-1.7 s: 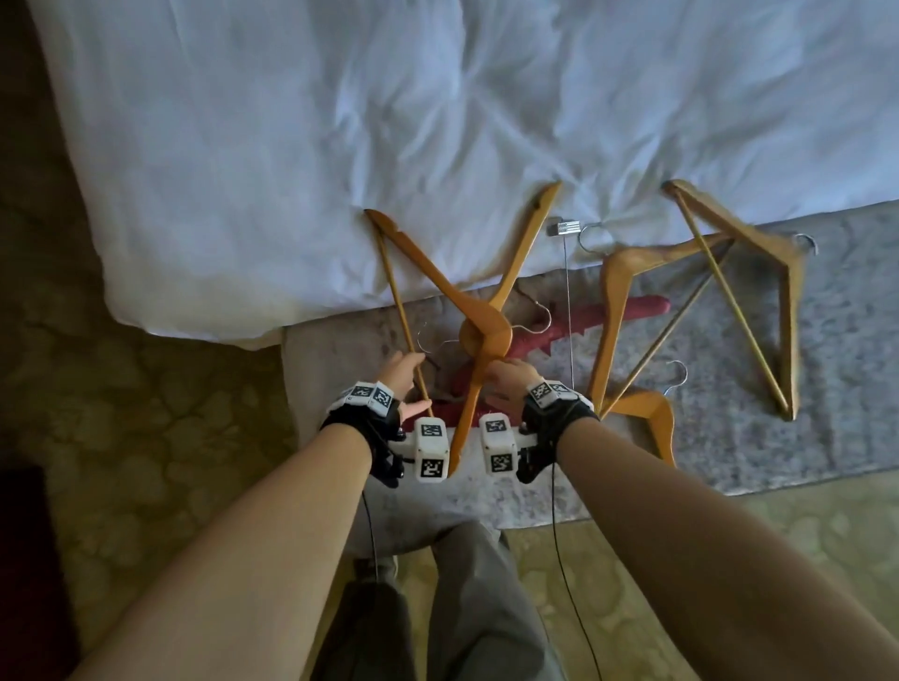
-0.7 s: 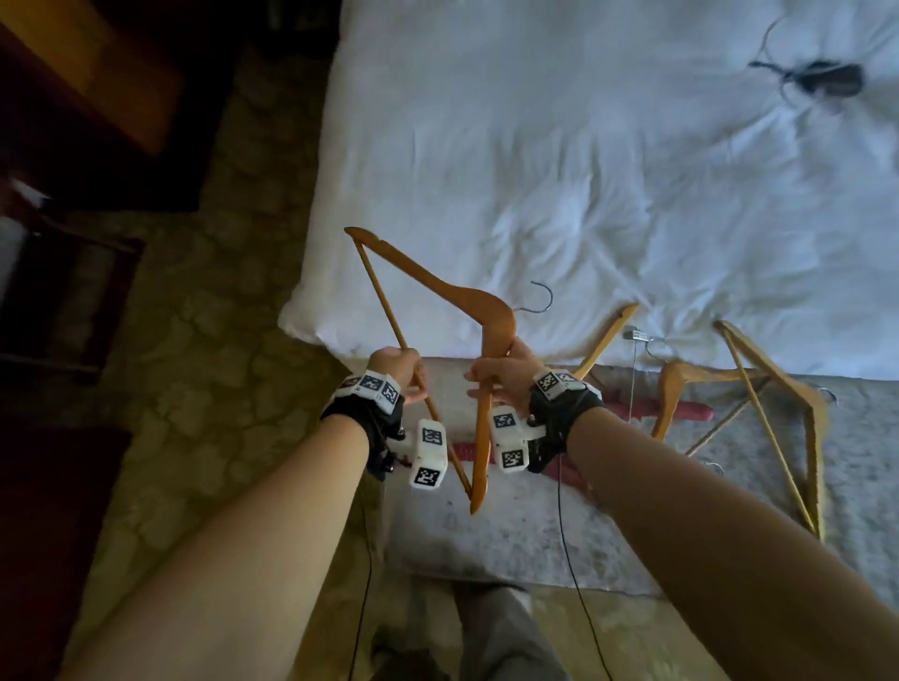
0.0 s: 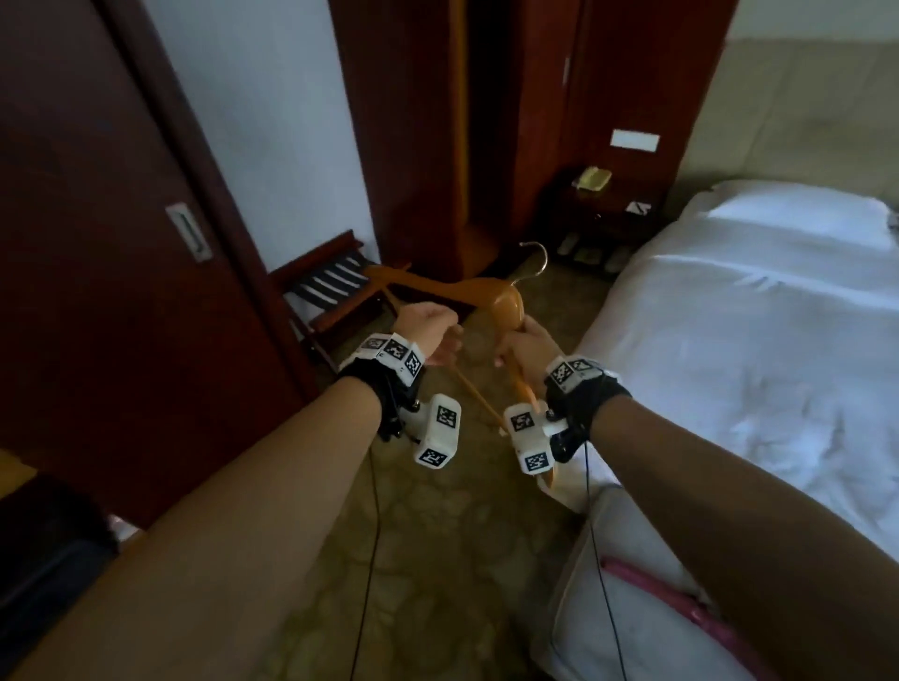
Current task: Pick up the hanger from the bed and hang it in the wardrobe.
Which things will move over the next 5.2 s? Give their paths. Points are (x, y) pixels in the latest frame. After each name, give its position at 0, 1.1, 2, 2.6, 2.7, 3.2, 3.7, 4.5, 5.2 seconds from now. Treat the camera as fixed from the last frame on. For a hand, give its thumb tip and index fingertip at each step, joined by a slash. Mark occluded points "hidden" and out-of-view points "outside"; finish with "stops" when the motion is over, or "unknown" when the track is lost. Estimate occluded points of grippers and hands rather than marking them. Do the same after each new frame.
wooden hanger with crossbar: (485, 299) outside outside outside outside outside outside outside outside
left hand: (455, 318)/(460, 323) outside outside outside outside outside outside outside outside
right hand: (499, 351)/(498, 328) outside outside outside outside outside outside outside outside

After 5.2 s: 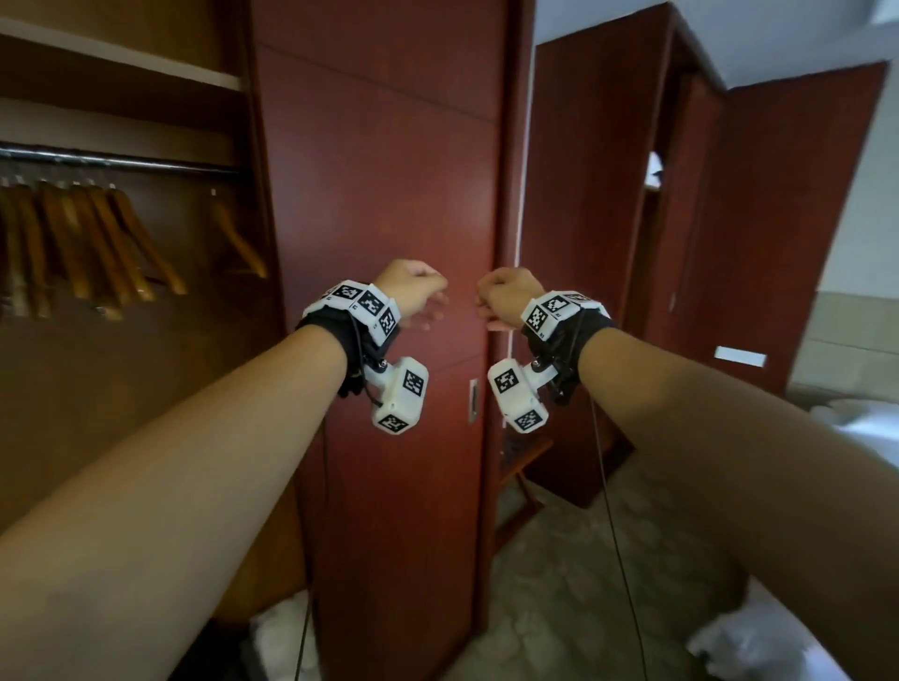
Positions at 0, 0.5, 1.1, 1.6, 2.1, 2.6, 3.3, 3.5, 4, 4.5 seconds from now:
left hand: (443, 283)/(447, 286) (792, 388)/(786, 393) outside outside outside outside outside outside outside outside
right hand: (483, 292)/(471, 294) (847, 398)/(840, 401) outside outside outside outside outside outside outside outside

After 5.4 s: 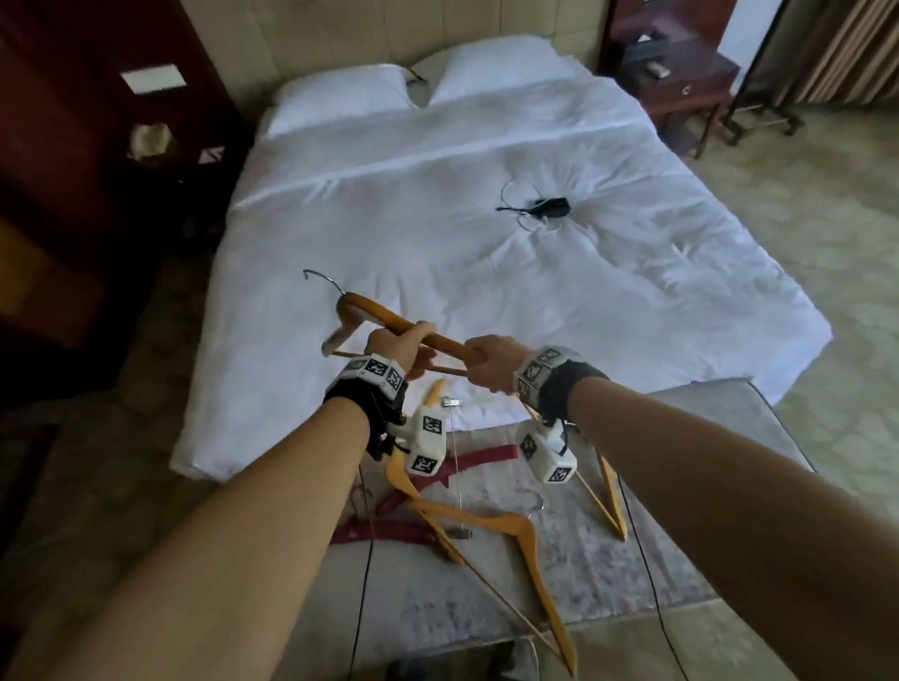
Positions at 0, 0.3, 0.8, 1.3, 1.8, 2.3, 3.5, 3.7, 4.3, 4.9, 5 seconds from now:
wooden hanger with crossbar: (377, 317) (174, 277) hidden hidden hidden hidden hidden hidden hidden hidden hidden
left hand: (436, 327)/(434, 344) (250, 293)/(259, 323) outside unknown
right hand: (476, 371)/(471, 372) (324, 347)/(318, 351) outside unknown

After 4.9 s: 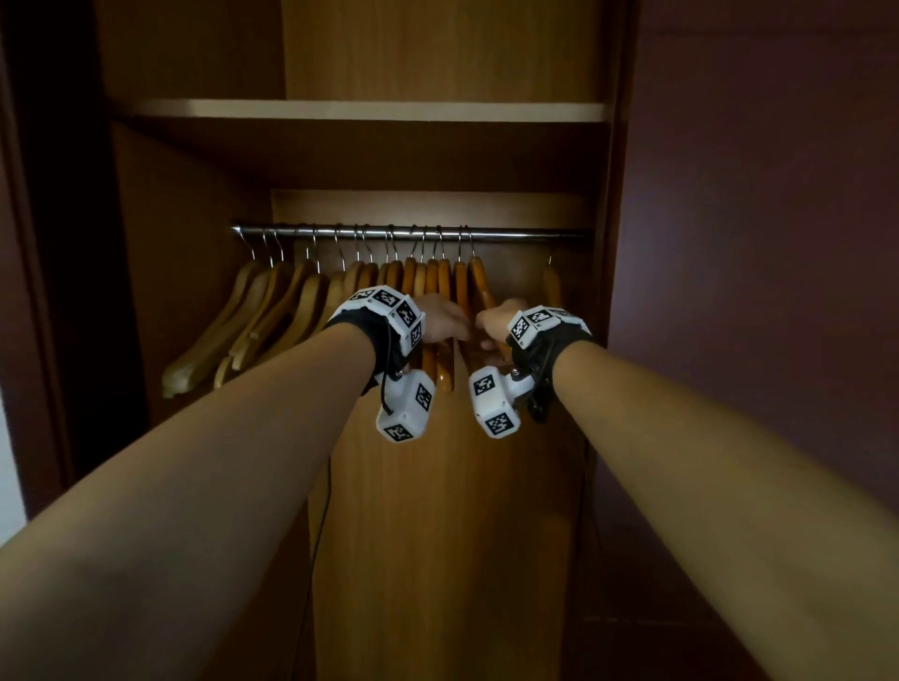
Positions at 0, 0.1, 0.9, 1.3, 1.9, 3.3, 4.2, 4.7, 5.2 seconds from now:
wooden hanger with crossbar: (482, 284) (479, 286) (482, 303) stops
left hand: (471, 333)/(471, 332) (461, 334)/(465, 329) (439, 375)/(452, 378) (767, 617)/(787, 630) unknown
right hand: (479, 322)/(481, 326) (476, 328)/(485, 337) (519, 415)/(498, 414) outside unknown

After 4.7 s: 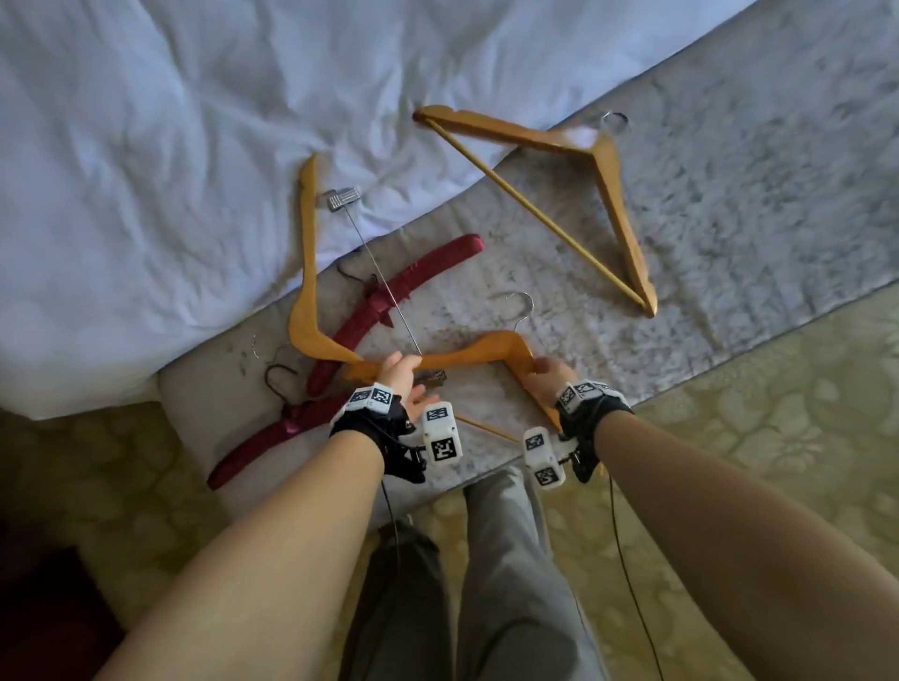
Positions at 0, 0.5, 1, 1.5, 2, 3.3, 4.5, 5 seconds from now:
wooden hanger with crossbar: (497, 352) (494, 357) (419, 357) outside hidden hidden hidden hidden
left hand: (422, 361)/(402, 353) (400, 362)/(401, 360) (312, 413)/(287, 390) outside unknown
right hand: (522, 375)/(530, 369) (513, 382)/(535, 354) (438, 402)/(448, 374) outside unknown

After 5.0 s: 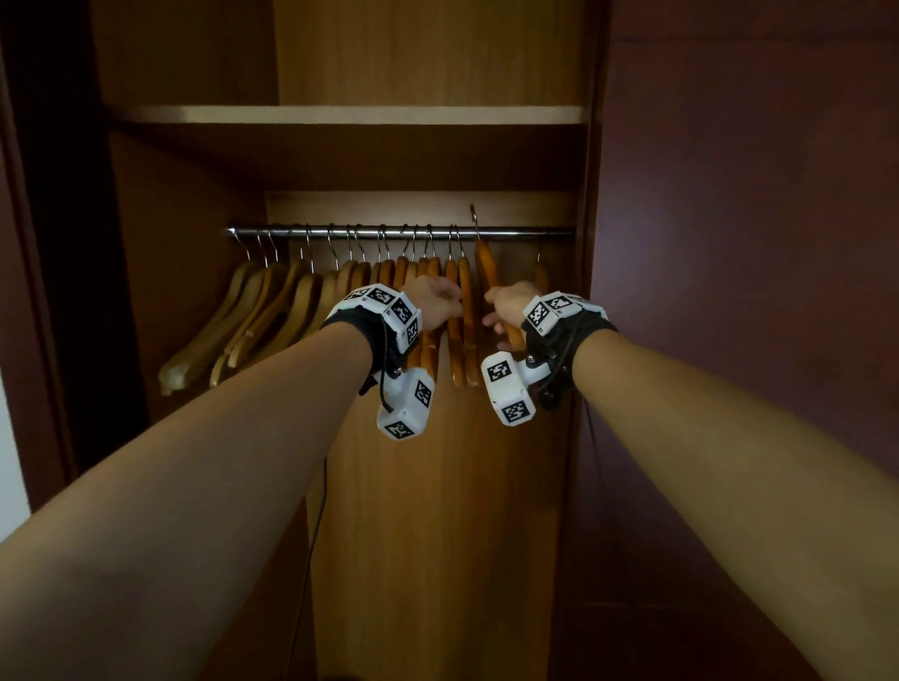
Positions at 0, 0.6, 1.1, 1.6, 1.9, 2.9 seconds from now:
wooden hanger with crossbar: (487, 271) (477, 289) (474, 322) (474, 322) (474, 322) hidden
left hand: (464, 307)/(466, 294) (460, 320)/(462, 302) (416, 327)/(426, 319) (523, 425)/(546, 423) outside unknown
right hand: (489, 292)/(485, 312) (477, 318)/(485, 326) (472, 347)/(475, 353) (657, 462)/(618, 481) outside unknown

